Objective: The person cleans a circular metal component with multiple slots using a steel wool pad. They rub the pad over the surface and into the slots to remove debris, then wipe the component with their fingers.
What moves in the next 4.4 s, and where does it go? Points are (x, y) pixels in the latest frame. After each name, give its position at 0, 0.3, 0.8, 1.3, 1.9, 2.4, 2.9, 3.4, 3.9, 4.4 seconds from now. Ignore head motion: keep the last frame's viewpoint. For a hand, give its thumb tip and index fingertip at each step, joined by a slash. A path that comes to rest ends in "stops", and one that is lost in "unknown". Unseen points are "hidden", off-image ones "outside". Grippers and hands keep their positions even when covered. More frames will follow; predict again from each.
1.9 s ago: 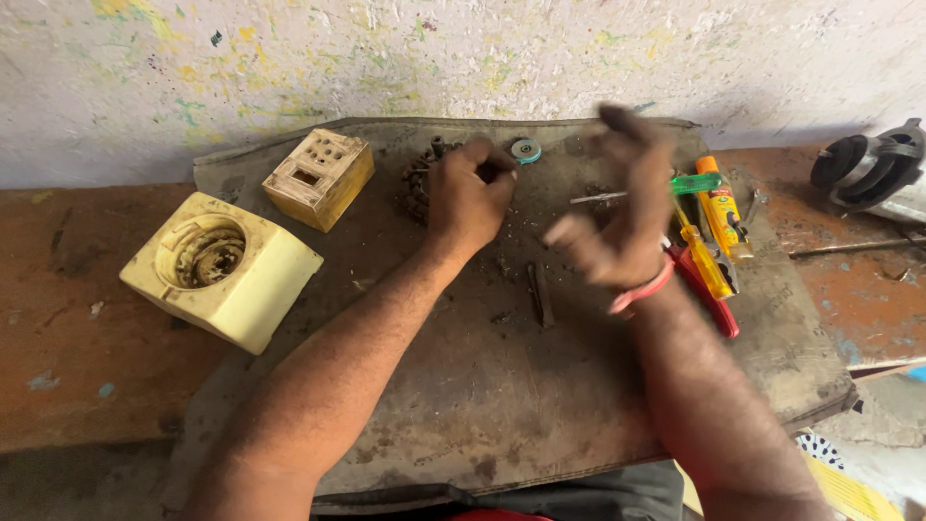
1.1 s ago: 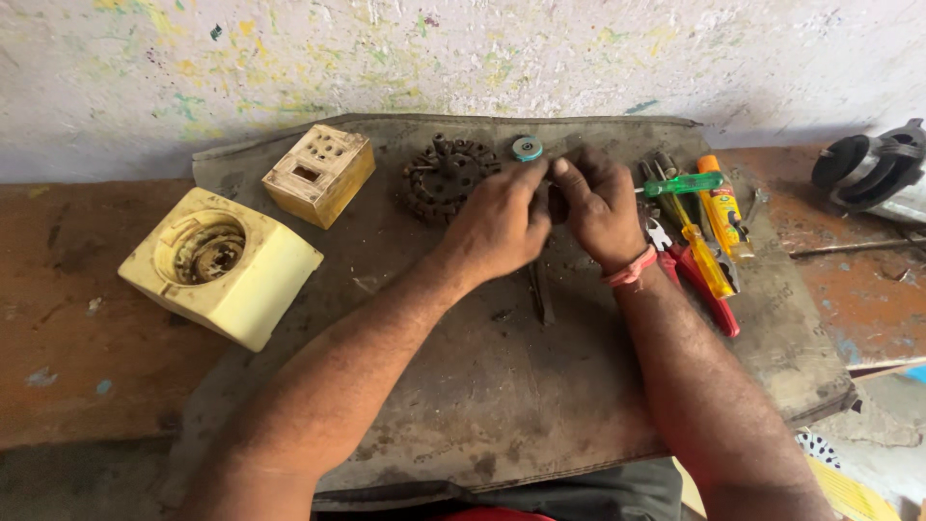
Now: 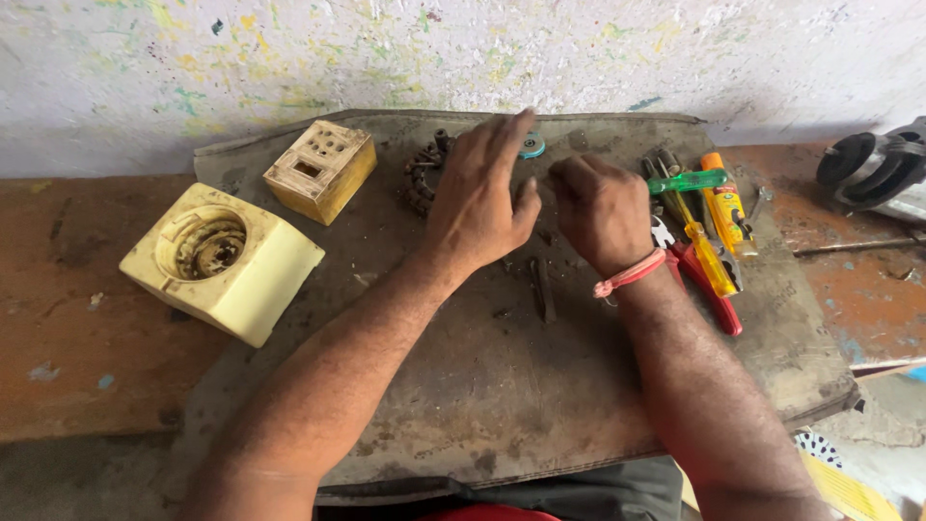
ball of reddish-brown wire (steel wool pad): hidden hidden (619, 227) (607, 198) (526, 173) (535, 191) (550, 193) (495, 150) (543, 195) (570, 207)
left hand: (526, 181)/(522, 112) (552, 231)/(550, 153) (527, 171)/(529, 157) (509, 180)/(534, 158) (545, 187)/(528, 137) (543, 215)/(511, 109) (591, 249)/(569, 140) (525, 152)/(520, 126) (515, 158)/(563, 137) (601, 265)/(588, 143)
right hand: (554, 179)/(555, 175) (567, 167)/(576, 158) (603, 192)/(634, 134) (599, 216)/(602, 190) (537, 218)/(550, 149) (520, 223)/(527, 144) (531, 194)/(548, 151) (529, 228)/(599, 104) (544, 178)/(553, 165) (628, 147)/(547, 156)

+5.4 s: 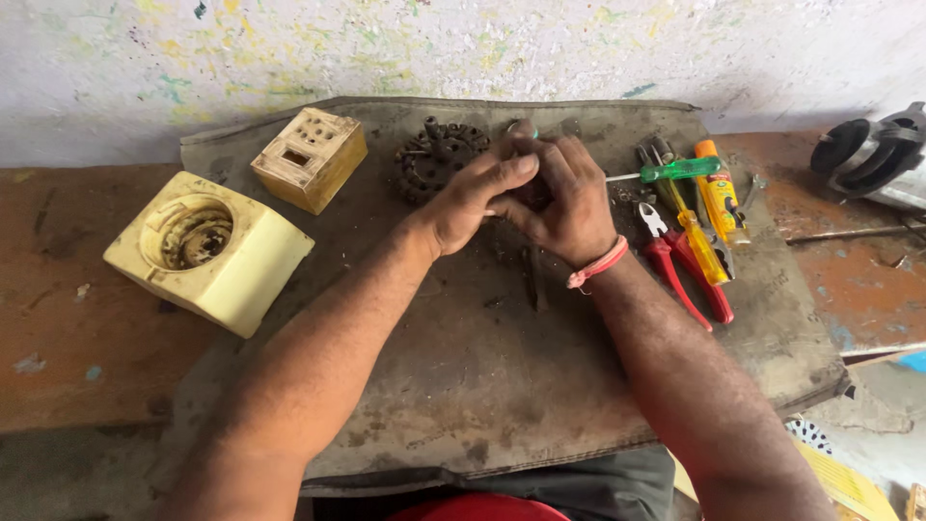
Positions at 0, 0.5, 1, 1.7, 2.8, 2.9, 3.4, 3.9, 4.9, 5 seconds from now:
ball of reddish-brown wire (steel wool pad): (530, 185) (532, 200) (491, 152) (504, 180) (567, 188) (568, 189) (582, 198) stops
left hand: (519, 164)/(531, 129) (564, 259)/(556, 131) (553, 183)/(524, 147) (491, 137)/(538, 122) (459, 133)/(438, 117) (459, 133)/(443, 127) (460, 134)/(434, 128) (461, 132)/(435, 121) (460, 132)/(435, 135) (459, 134)/(430, 141)
right hand: (489, 207)/(517, 137) (587, 135)/(537, 137) (646, 129)/(577, 117) (477, 205)/(500, 145) (565, 196)/(571, 191) (560, 201)/(566, 179) (484, 218)/(493, 198) (496, 190)/(500, 185) (507, 192)/(511, 170) (507, 189)/(505, 169)

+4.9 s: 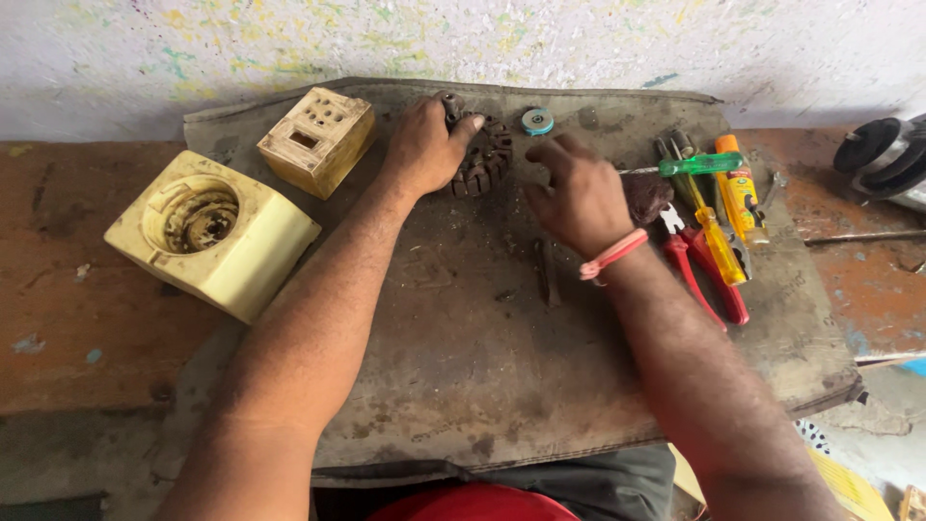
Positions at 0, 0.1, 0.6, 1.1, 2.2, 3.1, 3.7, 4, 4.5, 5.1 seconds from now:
left hand: (479, 120)/(451, 122) (477, 122)/(446, 128) (474, 120)/(448, 115) (477, 120)/(452, 123) (480, 117)/(458, 106) (478, 122)/(448, 127) (478, 119)/(452, 113) (478, 119)/(455, 111) (476, 119)/(449, 117) (536, 185)/(530, 121)
right hand: (527, 184)/(532, 161) (527, 180)/(526, 160) (551, 168)/(563, 173) (524, 178)/(544, 188) (534, 172)/(540, 153) (547, 141)/(562, 146) (518, 183)/(537, 185) (541, 166)/(551, 187) (540, 187)/(554, 196) (620, 112)/(632, 138)

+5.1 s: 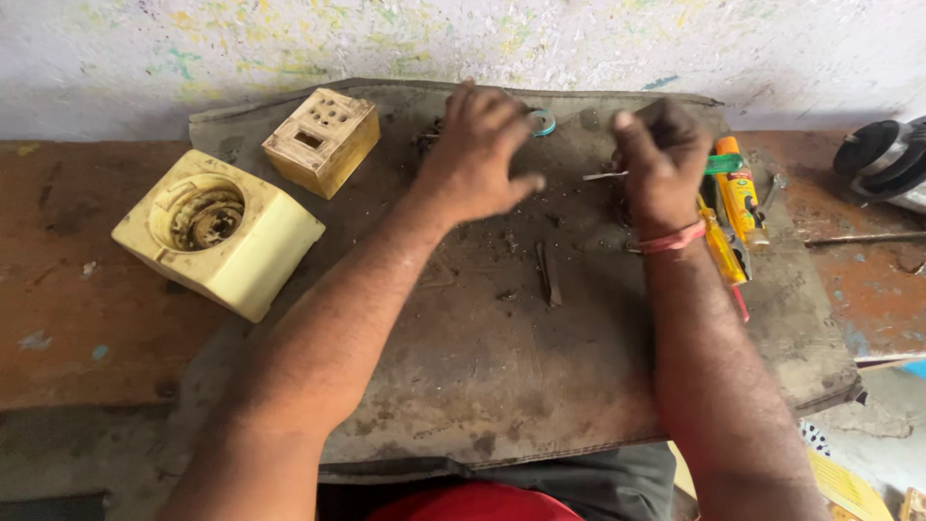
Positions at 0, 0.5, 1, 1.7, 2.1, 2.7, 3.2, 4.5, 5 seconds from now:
left hand: (538, 186)/(533, 122) (524, 168)/(517, 165) (514, 230)/(518, 235) (526, 222)/(529, 218) (519, 216)/(522, 214) (492, 102)/(482, 58) (480, 131)/(456, 102) (475, 129)/(443, 97) (474, 128)/(440, 97)
right hand: (622, 114)/(634, 139) (631, 109)/(631, 125) (619, 122)/(615, 130) (605, 152)/(603, 141) (627, 141)/(618, 125) (542, 161)/(560, 141) (517, 194)/(514, 185) (528, 194)/(524, 213) (527, 175)/(530, 169)

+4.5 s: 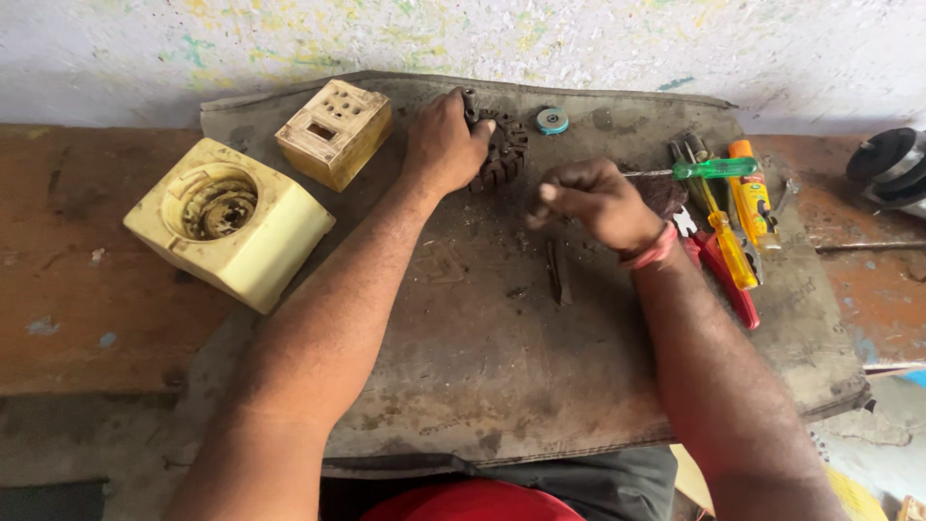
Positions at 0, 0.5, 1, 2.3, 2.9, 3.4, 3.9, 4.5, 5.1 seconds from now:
left hand: (488, 124)/(456, 91) (487, 123)/(453, 91) (489, 123)/(456, 90) (491, 123)/(462, 93) (491, 124)/(463, 94) (503, 109)/(458, 33) (542, 163)/(544, 156) (559, 180)/(555, 178) (511, 117)/(515, 108)
right hand: (543, 192)/(537, 210) (541, 172)/(544, 166) (558, 167)/(564, 167) (521, 188)/(535, 183) (554, 164)/(549, 175) (649, 114)/(643, 138) (697, 102)/(689, 126) (536, 196)/(525, 180) (534, 230)/(546, 236)

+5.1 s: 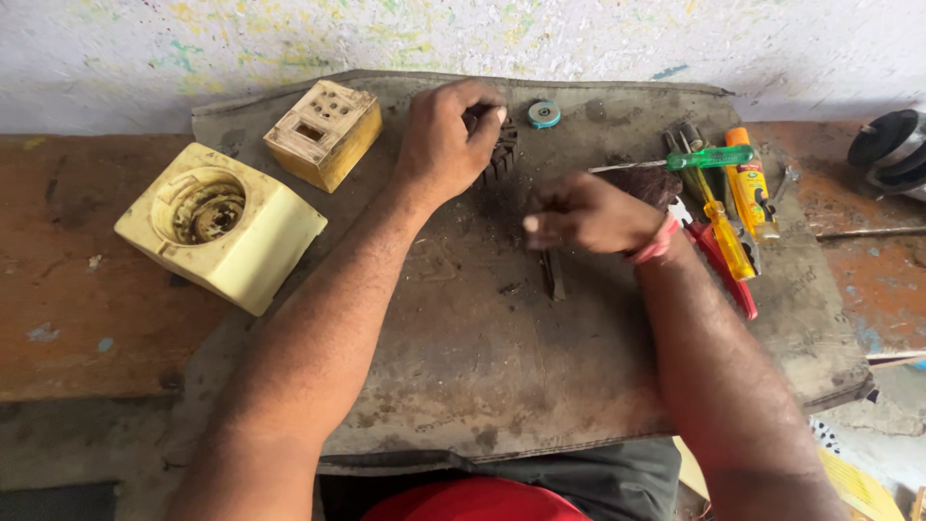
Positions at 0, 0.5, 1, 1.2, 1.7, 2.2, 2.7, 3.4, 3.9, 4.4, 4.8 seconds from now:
left hand: (498, 113)/(503, 104) (536, 179)/(533, 127) (521, 164)/(517, 155) (525, 171)/(520, 163) (506, 137)/(511, 120) (512, 178)/(523, 156) (529, 170)/(526, 164) (511, 124)/(515, 115) (523, 166)/(531, 130) (534, 172)/(531, 168) (543, 146)/(543, 135)
right hand: (526, 226)/(539, 232) (702, 114)/(684, 120) (544, 173)/(556, 144) (511, 213)/(512, 180) (575, 131)/(559, 142) (627, 144)/(604, 190) (525, 207)/(522, 168) (561, 141)/(555, 152) (684, 117)/(650, 151) (556, 165)/(560, 151) (525, 187)/(521, 167)

